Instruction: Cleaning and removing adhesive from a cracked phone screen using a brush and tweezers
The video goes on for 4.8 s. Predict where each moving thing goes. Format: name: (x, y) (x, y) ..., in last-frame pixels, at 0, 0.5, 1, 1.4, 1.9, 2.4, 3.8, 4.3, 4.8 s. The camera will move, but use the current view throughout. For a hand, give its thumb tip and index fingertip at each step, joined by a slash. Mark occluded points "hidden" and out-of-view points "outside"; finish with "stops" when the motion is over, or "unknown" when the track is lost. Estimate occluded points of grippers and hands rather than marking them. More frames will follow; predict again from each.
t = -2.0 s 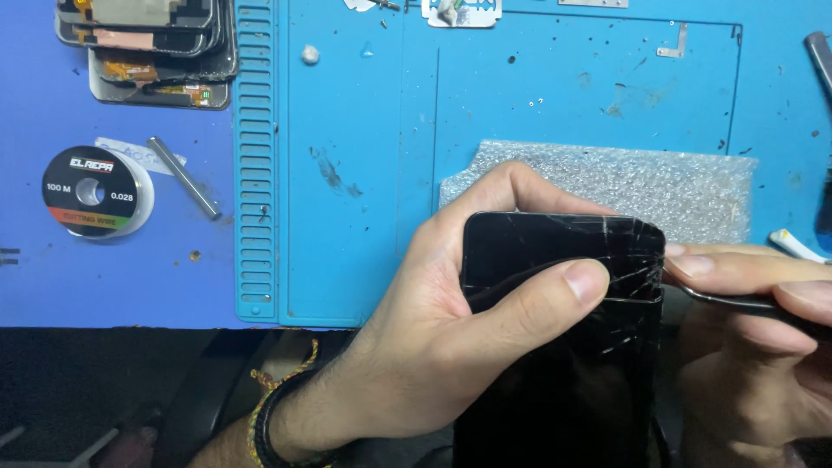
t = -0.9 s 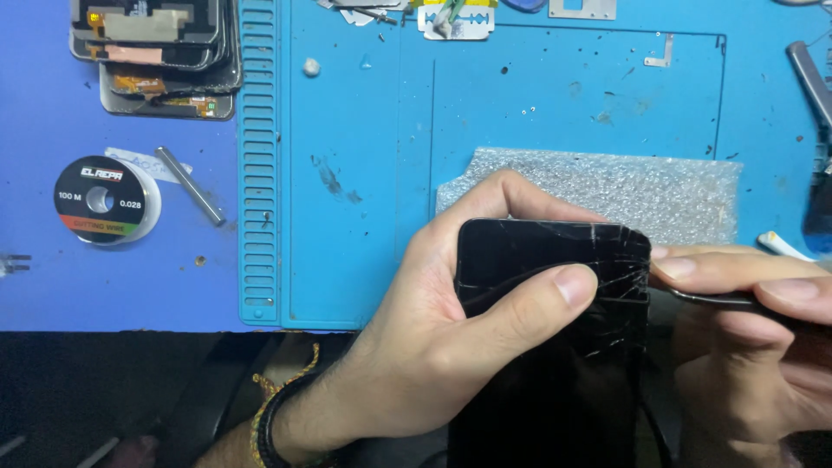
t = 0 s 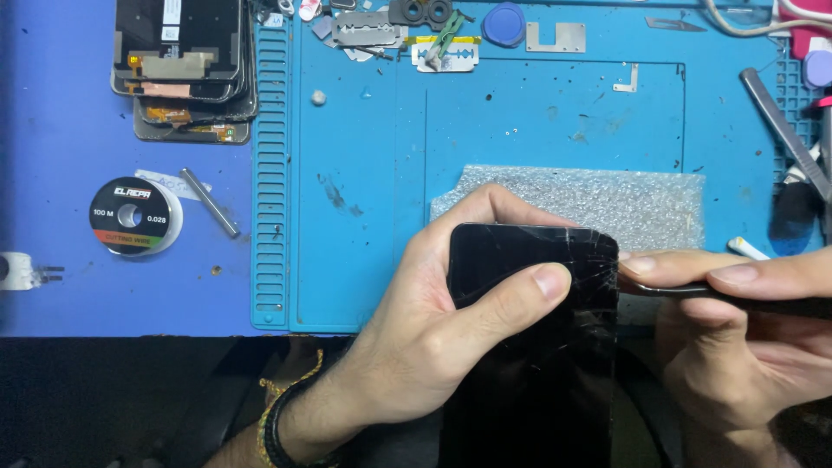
cracked black phone screen: (530, 360) (528, 359) (535, 374) (526, 389) (530, 390) (531, 389) (540, 384) (537, 393) (532, 382)
black curved-tip tweezers: (738, 300) (733, 300) (720, 331) (707, 358) (690, 399) (689, 398) (707, 294) (660, 318) (717, 317)
left hand: (555, 270)/(564, 246) (551, 271)/(559, 241) (556, 279)/(561, 244) (550, 286)/(555, 247) (552, 289)/(558, 250) (556, 288)/(560, 254) (567, 286)/(571, 252) (568, 293)/(574, 262) (558, 289)/(562, 252)
right hand: (716, 297)/(732, 274) (702, 283)/(681, 288) outside/(760, 278) (636, 298)/(637, 238) (619, 322)/(625, 267) (621, 322)/(618, 271) (620, 258)/(629, 279) (627, 273)/(636, 285) (662, 263)/(660, 291)

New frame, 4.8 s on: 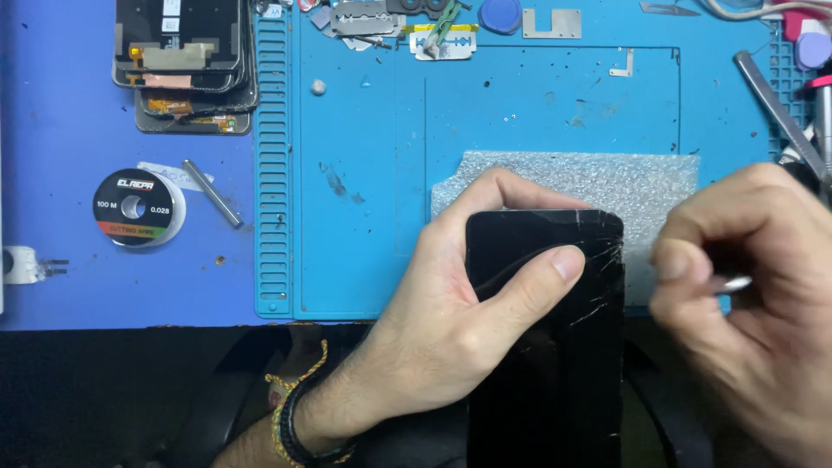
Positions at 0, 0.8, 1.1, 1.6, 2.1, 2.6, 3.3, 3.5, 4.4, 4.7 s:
cracked black phone screen: (545, 348) (542, 332) (546, 323) (543, 288) (544, 297) (552, 327) (549, 338) stops
black curved-tip tweezers: (725, 283) (786, 266) (764, 213) (726, 234) (728, 259) (740, 253) (746, 280) (745, 284) (755, 268) (756, 252)
left hand: (570, 255)/(571, 221) (564, 241)/(576, 211) (575, 239)/(602, 199) (563, 205)/(593, 196) (570, 216)/(594, 194) (584, 238)/(604, 202) (578, 238)/(603, 205) (578, 240)/(603, 207) (578, 236)/(602, 203) (578, 236)/(602, 198)
right hand: (670, 233)/(668, 262) (788, 215)/(742, 213) (773, 241)/(701, 227) (720, 251)/(728, 220) (686, 253)/(672, 254) (684, 227)/(722, 227) (678, 238)/(723, 251) (671, 240)/(688, 255) (694, 251)/(732, 239) (703, 234)/(742, 223)

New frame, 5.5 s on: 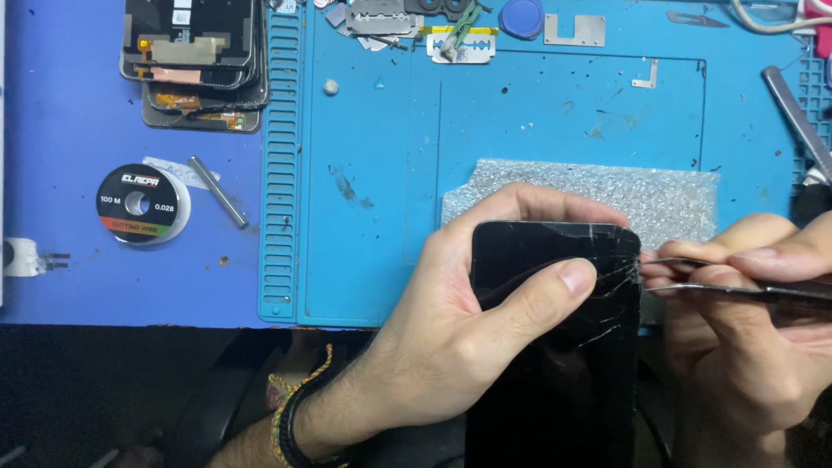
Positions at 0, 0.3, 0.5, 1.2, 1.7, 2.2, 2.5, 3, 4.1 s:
right hand: (710, 262)/(757, 259) (712, 266)/(753, 256) (713, 264)/(752, 249) (715, 272)/(754, 257) (702, 260)/(749, 250) (700, 261)/(741, 249) (694, 261)/(743, 256) (705, 278)/(752, 269) (716, 265)/(758, 245)

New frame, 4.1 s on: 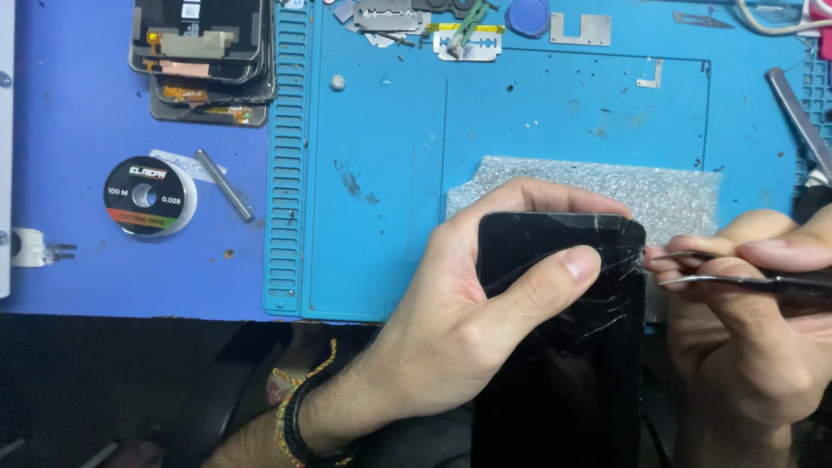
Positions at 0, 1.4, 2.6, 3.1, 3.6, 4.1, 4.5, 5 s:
cracked black phone screen: (558, 351) (560, 356) (567, 377) (558, 391) (548, 392) (551, 388) (554, 385) (549, 378)
black curved-tip tweezers: (767, 282) (760, 293) (741, 358) (800, 409) (831, 309) (755, 291) (742, 290) (758, 291)
left hand: (588, 253)/(617, 220) (592, 248)/(617, 215) (604, 268)/(620, 229) (600, 278)/(620, 237) (585, 285)/(602, 233) (588, 288)/(601, 236) (588, 288)/(598, 234) (581, 275)/(599, 231)
right hand: (717, 265)/(760, 246) (713, 277)/(740, 263) (665, 281)/(670, 257) (761, 359)/(692, 276) (748, 274)/(700, 265) (631, 260)/(626, 292) (646, 260)/(644, 295) (645, 262)/(650, 243)

